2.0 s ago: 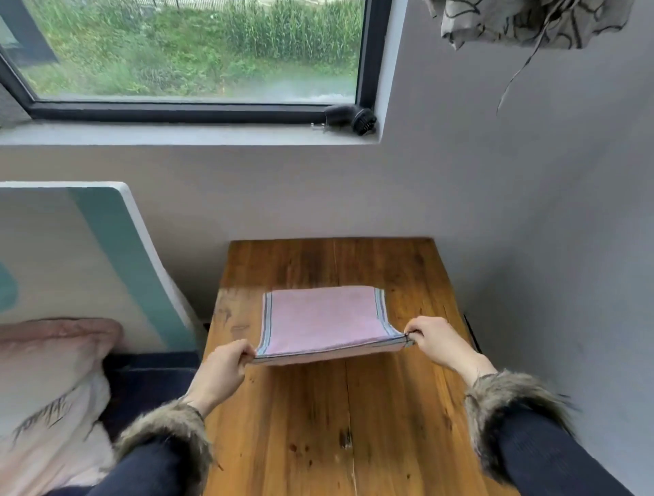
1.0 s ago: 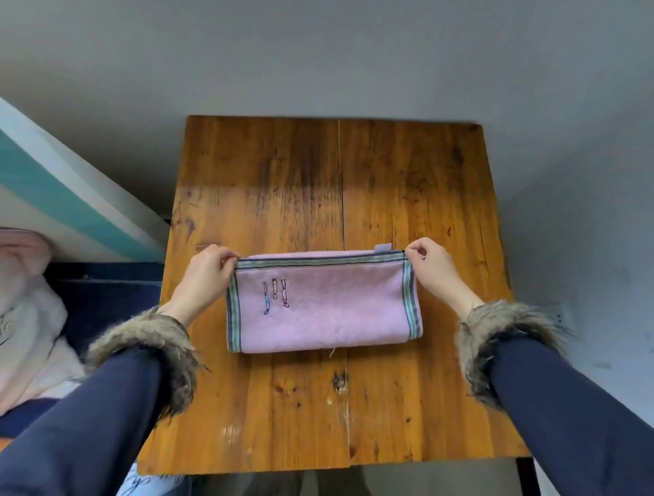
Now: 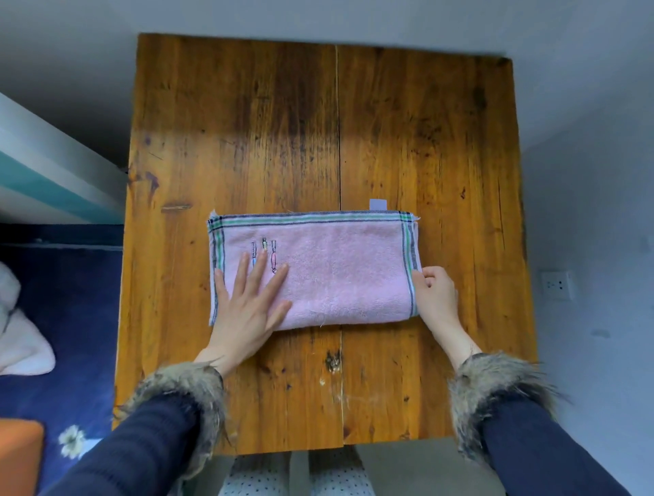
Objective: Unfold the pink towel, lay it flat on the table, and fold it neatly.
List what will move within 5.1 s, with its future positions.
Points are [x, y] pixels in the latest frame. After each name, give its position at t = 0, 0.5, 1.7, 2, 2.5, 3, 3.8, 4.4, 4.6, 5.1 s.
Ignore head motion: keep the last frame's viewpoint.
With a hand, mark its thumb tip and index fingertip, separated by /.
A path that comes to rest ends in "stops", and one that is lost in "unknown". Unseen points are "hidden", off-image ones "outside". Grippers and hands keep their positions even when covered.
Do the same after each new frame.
pink towel with striped border: [315, 269] [316, 272] [321, 271] [322, 271] [321, 273] [325, 277] [369, 273] [379, 274] stops
left hand: [290, 300]/[283, 267] [289, 305]/[283, 264] [221, 266]/[203, 266] [220, 265]/[213, 267] [221, 279]/[217, 264] [241, 267]/[239, 257] [417, 274]/[409, 266] [365, 281]/[377, 259] [377, 285]/[369, 252] [374, 255]/[372, 224]
right hand: [417, 269]/[414, 272] [416, 274]/[416, 276] [297, 274]/[308, 242] [297, 274]/[308, 240] [295, 275]/[307, 239] [341, 290]/[338, 261] [425, 298]/[412, 286] [407, 257]/[406, 263] [416, 255]/[409, 260] [388, 262]/[394, 232]

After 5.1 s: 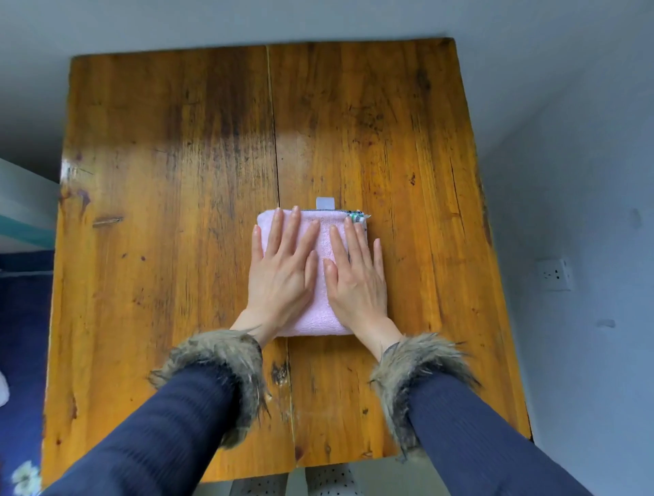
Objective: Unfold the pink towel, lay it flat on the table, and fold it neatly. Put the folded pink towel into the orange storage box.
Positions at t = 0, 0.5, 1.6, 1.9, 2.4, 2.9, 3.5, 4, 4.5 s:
pink towel with striped border: [318, 272] [314, 271] [304, 288] [191, 377] hidden hidden outside outside outside
left hand: [310, 251]/[310, 220] [311, 256]/[311, 223] [276, 284]/[263, 271] [187, 340]/[171, 318] outside outside outside outside outside
right hand: [330, 259]/[335, 225] [330, 263]/[333, 228] [342, 264]/[348, 260] [270, 282]/[278, 279] outside outside outside outside outside

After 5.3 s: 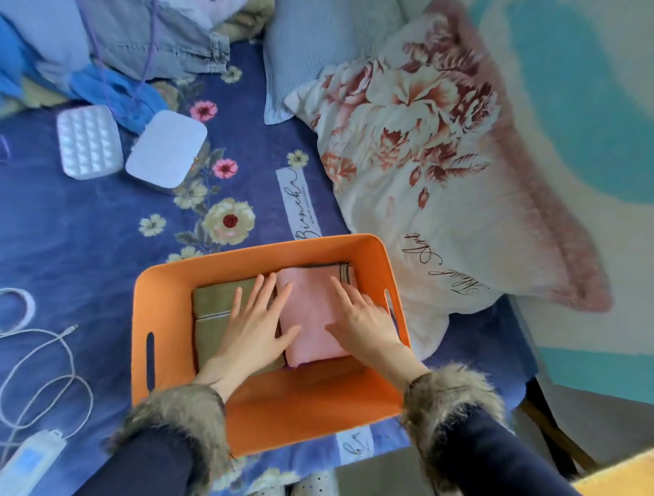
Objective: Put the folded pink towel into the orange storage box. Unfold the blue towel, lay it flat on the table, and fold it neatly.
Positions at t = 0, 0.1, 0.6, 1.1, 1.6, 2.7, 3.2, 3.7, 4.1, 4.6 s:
left hand: [301, 319]/[287, 274] [293, 316]/[283, 272] [482, 493]/[532, 401] unknown
right hand: [325, 322]/[333, 270] [330, 319]/[342, 266] outside/[641, 467] unknown

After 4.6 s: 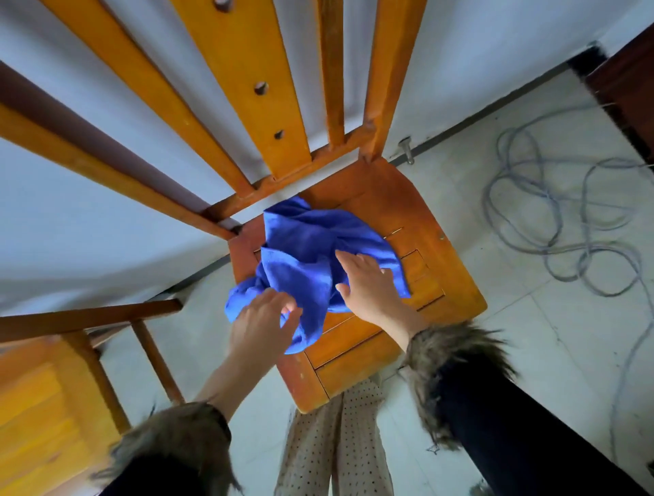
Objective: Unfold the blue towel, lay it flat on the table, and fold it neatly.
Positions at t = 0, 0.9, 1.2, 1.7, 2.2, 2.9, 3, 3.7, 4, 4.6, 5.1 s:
blue towel: [312, 266] [305, 282] [251, 213] hidden hidden hidden hidden hidden hidden outside outside
left hand: [295, 302]/[294, 306] [183, 218]/[204, 206] unknown
right hand: [337, 281]/[339, 245] [362, 230]/[373, 228] [468, 38]/[503, 106] unknown

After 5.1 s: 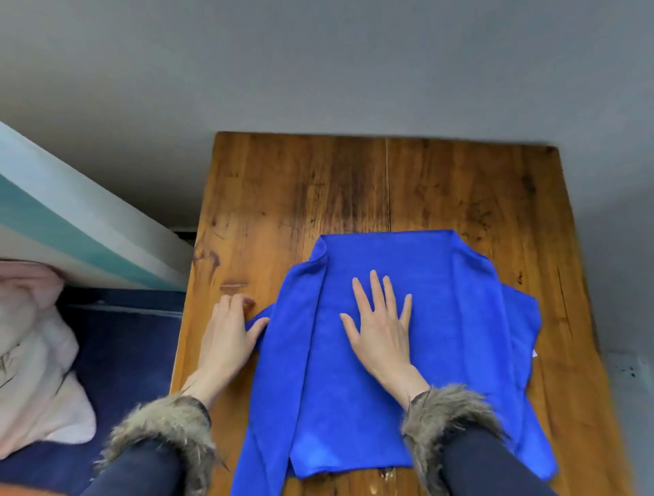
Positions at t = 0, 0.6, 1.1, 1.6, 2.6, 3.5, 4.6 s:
blue towel: [388, 353] [338, 350] [342, 350] [348, 345] [402, 343] [369, 346] [336, 339]
left hand: [264, 317]/[252, 305] [194, 254]/[182, 229] [260, 301]/[255, 267] [389, 362]/[390, 323] [494, 371]/[493, 324] [513, 359]/[512, 379] [379, 386]/[376, 390]
right hand: [344, 311]/[357, 276] [338, 315]/[354, 285] [338, 315]/[353, 285] [472, 328]/[476, 305] [586, 305]/[593, 309] [475, 299]/[464, 279] [453, 270]/[441, 269]

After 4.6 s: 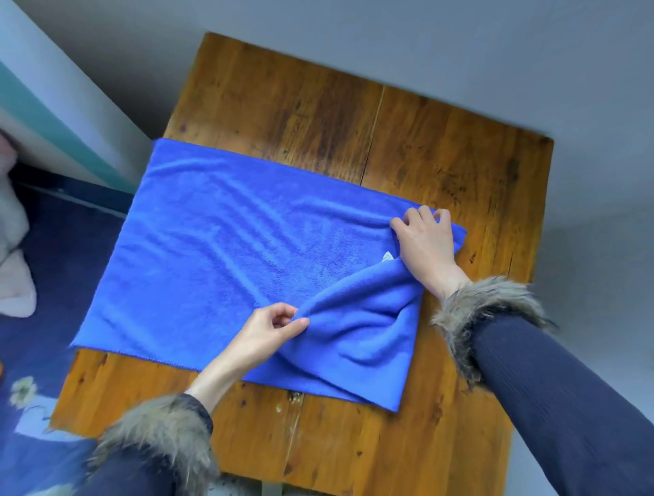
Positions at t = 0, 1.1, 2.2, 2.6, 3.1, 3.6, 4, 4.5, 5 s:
blue towel: [281, 271] [227, 279] [281, 359] [294, 344] [304, 340] [306, 338] [302, 328] [301, 320] [299, 322]
left hand: [308, 320]/[305, 324] [122, 303]/[123, 304] [233, 265]/[235, 264] [195, 235]/[196, 242] [208, 231]/[209, 230] [218, 236]/[216, 237] [192, 208]/[193, 208] [216, 199]/[216, 201] [190, 192]/[188, 198]
right hand: [412, 232]/[402, 230] [234, 190]/[236, 192] [366, 341]/[372, 361] [410, 246]/[403, 252] [388, 229]/[387, 232] [392, 227]/[387, 230] [399, 221]/[393, 222] [381, 216]/[379, 220] [414, 215]/[407, 217]

